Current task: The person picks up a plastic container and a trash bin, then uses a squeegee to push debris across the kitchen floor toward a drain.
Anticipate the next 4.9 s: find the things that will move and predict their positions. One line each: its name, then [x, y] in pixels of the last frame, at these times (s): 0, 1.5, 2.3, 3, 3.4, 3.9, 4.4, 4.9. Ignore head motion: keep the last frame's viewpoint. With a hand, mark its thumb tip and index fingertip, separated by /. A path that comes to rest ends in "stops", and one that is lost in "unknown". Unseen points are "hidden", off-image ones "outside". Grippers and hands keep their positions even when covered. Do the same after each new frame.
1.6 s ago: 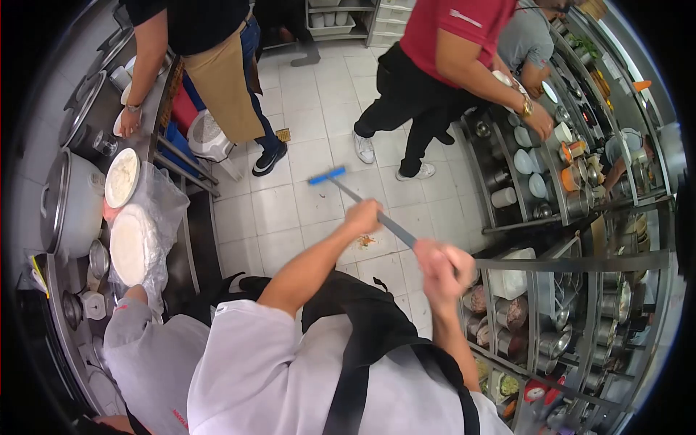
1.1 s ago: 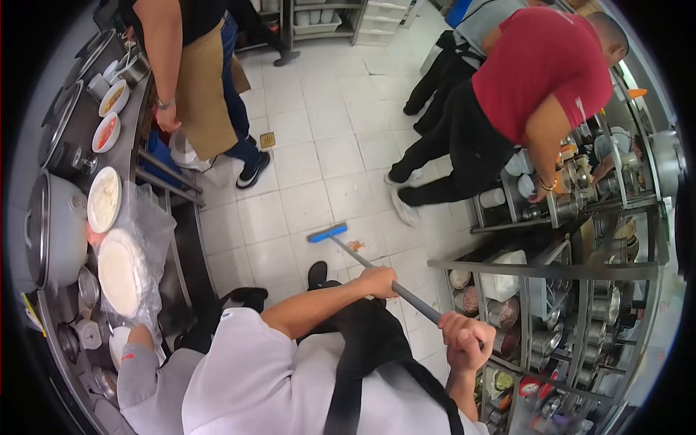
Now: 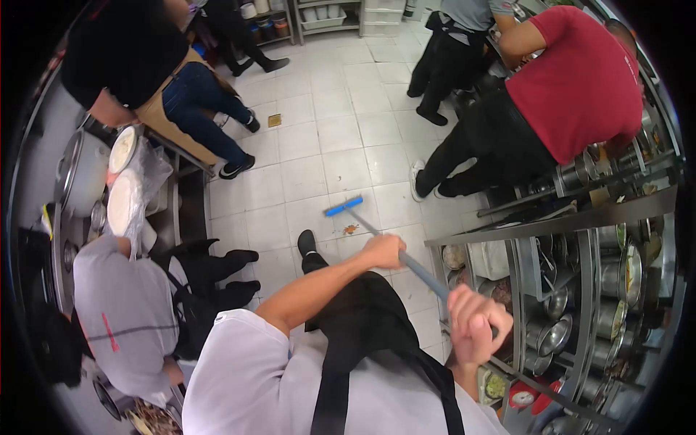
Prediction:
blue floor squeegee with long gray handle: [407, 260] [403, 301] [327, 172] [334, 228] [364, 254] [378, 298] [427, 336] [434, 351]
left hand: [399, 261]/[396, 255] [394, 298]/[393, 291] [369, 193]/[360, 185] [360, 249]/[357, 243] [381, 271]/[379, 266] [374, 308]/[376, 300] [411, 319]/[403, 311] [409, 330]/[410, 327]
right hand: [476, 313]/[467, 325] [426, 342]/[427, 351] [335, 137]/[355, 176] [313, 241]/[322, 260] [362, 299]/[358, 315] [373, 342]/[377, 357] [442, 396]/[446, 403] [449, 405]/[451, 410]

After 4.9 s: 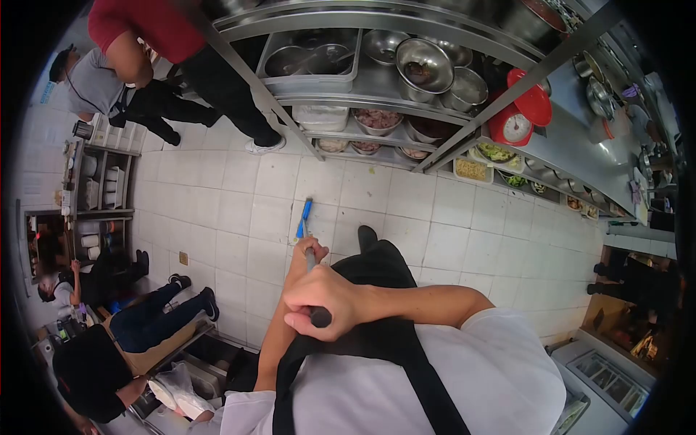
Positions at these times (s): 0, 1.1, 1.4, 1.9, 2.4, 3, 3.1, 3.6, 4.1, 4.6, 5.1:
blue floor squeegee with long gray handle: [310, 258] [307, 265] [306, 266] [240, 294] [297, 283] [324, 266] [324, 267] [328, 252] [305, 261] [271, 290] [282, 256]
left hand: [324, 249]/[316, 249] [320, 250]/[314, 250] [320, 249]/[313, 247] [199, 355]/[225, 342] [161, 409]/[185, 403] [267, 355]/[266, 342] [265, 359]/[265, 347] [277, 315]/[279, 308] [256, 318]/[261, 315] [215, 354]/[224, 348] [222, 310]/[233, 306]
right hand: [295, 317]/[317, 313] [295, 328]/[313, 322] [295, 329]/[310, 323] [305, 260]/[302, 261] [331, 236]/[330, 242] [346, 226]/[347, 228] [345, 228]/[347, 230] [356, 210]/[356, 213] [321, 233]/[325, 237] [298, 248]/[301, 251] [304, 229]/[310, 232]

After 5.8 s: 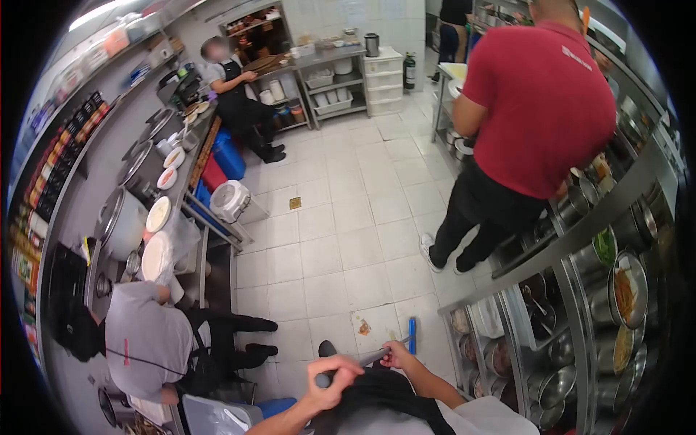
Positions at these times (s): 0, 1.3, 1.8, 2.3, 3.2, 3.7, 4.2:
blue floor squeegee with long gray handle: [372, 358] [369, 351] [379, 352] [392, 349] [386, 354] stops
left hand: [348, 371]/[358, 373] [366, 371]/[366, 373] [382, 382]/[384, 381] [393, 395]/[391, 392] [387, 398]/[388, 399] [389, 398]/[390, 397] [390, 397]/[393, 395]
right hand: [382, 344]/[382, 349] [375, 330]/[376, 328] [383, 343]/[383, 337] [396, 334]/[393, 338] [391, 340]/[389, 342] stops

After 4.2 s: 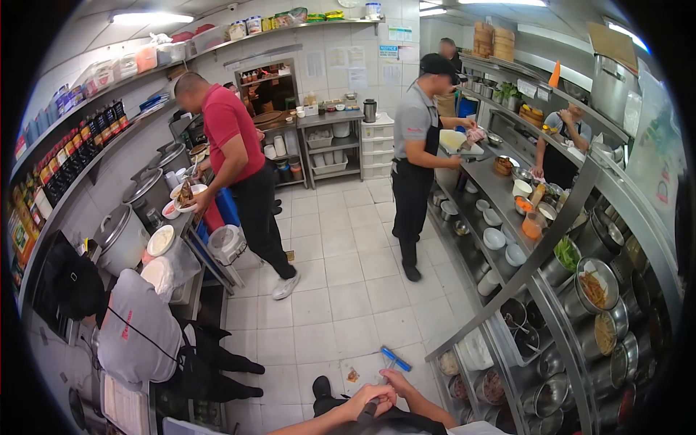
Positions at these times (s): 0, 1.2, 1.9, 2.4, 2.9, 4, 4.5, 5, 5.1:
blue floor squeegee with long gray handle: [384, 381] [384, 378] [384, 379] [382, 380] [380, 377] hidden hidden [365, 383] [362, 380]

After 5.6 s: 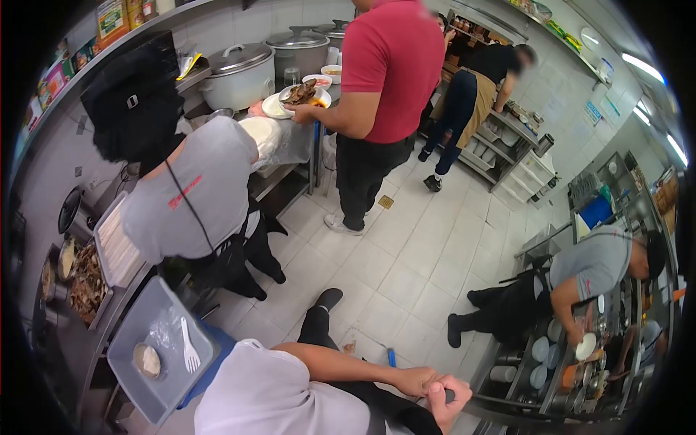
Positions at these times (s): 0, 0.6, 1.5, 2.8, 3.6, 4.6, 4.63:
blue floor squeegee with long gray handle: [411, 378] [382, 210] [369, 194] [347, 322] [361, 248] [372, 232] [371, 232]
left hand: [430, 400]/[432, 394] [390, 262]/[391, 260] [374, 238]/[377, 238] [365, 355]/[358, 349] [396, 288]/[391, 282] [404, 278]/[397, 273] [404, 278]/[397, 273]
right hand: [432, 385]/[431, 389] [406, 110]/[404, 129] [367, 117]/[371, 129] [342, 368]/[342, 358] [399, 240]/[387, 249] [417, 218]/[404, 232] [418, 217]/[405, 231]

